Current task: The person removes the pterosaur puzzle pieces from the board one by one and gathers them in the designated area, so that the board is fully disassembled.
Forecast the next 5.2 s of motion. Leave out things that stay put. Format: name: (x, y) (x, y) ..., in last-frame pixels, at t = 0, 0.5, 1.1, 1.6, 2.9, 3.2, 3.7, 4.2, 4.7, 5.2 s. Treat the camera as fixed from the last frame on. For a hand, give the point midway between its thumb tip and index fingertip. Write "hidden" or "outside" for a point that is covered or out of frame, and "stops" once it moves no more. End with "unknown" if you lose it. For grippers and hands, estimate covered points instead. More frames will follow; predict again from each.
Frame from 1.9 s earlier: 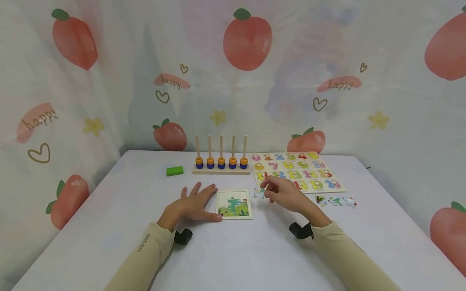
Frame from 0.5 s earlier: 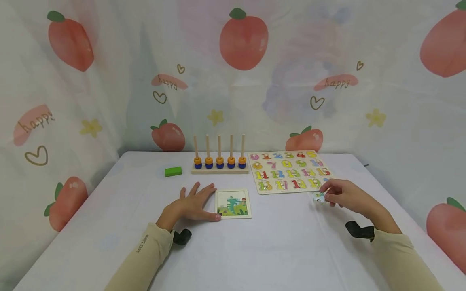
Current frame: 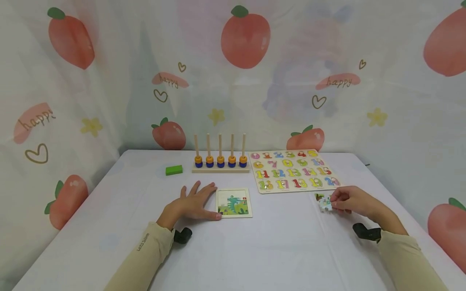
right hand: (338, 204) (338, 206) (337, 204) (319, 193) (254, 186) (247, 191) (242, 195) (240, 201) stops

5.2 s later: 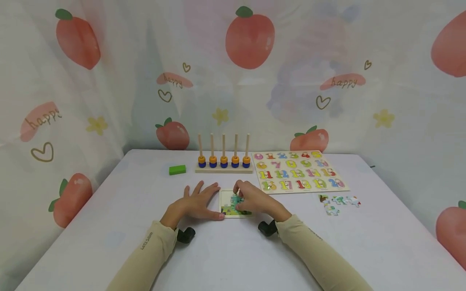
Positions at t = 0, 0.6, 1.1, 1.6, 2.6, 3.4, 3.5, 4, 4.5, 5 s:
teal pterosaur body puzzle piece: (237, 200) (235, 199) (237, 195) (250, 189) (299, 192) (337, 196) (338, 198) (347, 208) stops
right hand: (243, 200) (243, 194) (246, 189) (259, 184) (307, 186) (344, 190) (348, 192) (354, 203) stops

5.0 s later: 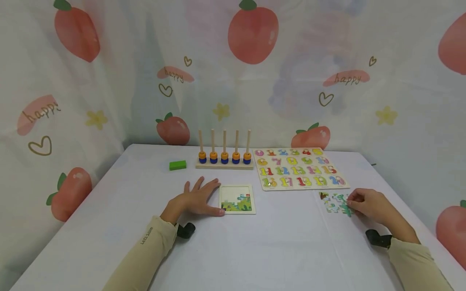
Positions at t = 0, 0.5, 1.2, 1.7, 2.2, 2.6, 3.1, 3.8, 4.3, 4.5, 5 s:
blue-green puzzle piece with red spot: (245, 198) (245, 198) (245, 198) (245, 198) (245, 198) (245, 198) (244, 198) (243, 197) (244, 193) (249, 192) (267, 190)
right hand: (356, 202) (336, 192) (294, 183) (272, 183) (256, 190) (253, 198) (255, 201) (256, 195) (256, 191) (261, 189) (278, 188)

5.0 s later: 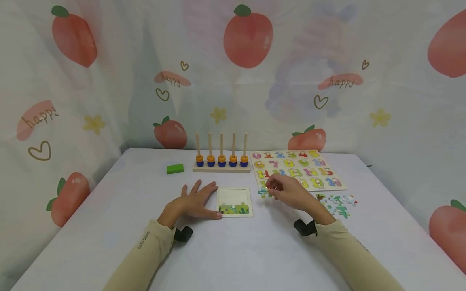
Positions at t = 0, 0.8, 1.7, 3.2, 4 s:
blue-green puzzle piece with red spot: (264, 192) (300, 192) (348, 199) (358, 209) (356, 210)
right hand: (275, 190) (310, 189) (358, 191) (369, 205) (359, 192)

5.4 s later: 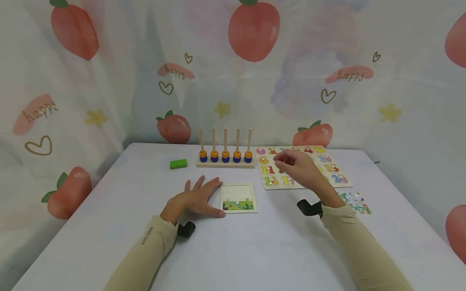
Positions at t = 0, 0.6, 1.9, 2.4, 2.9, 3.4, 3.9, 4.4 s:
green puzzle piece with dark corner: (228, 205) (228, 205) (228, 205) (228, 205) (228, 205) (228, 204) (233, 203) (251, 205)
right hand: (283, 163) (252, 178) (238, 202) (238, 202) (238, 201) (236, 199) (242, 197) (261, 200)

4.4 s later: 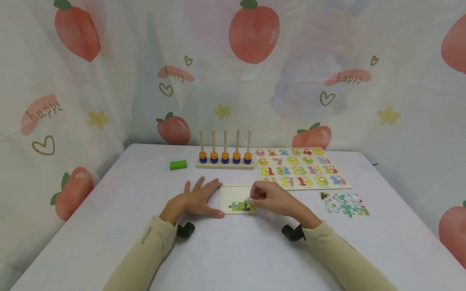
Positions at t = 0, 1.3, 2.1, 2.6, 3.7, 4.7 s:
green puzzle piece with dark corner: (250, 205) (310, 204) (339, 213) (340, 221) (341, 222) hidden
right hand: (260, 201) (318, 201) (349, 208) (349, 215) (341, 210) (285, 190)

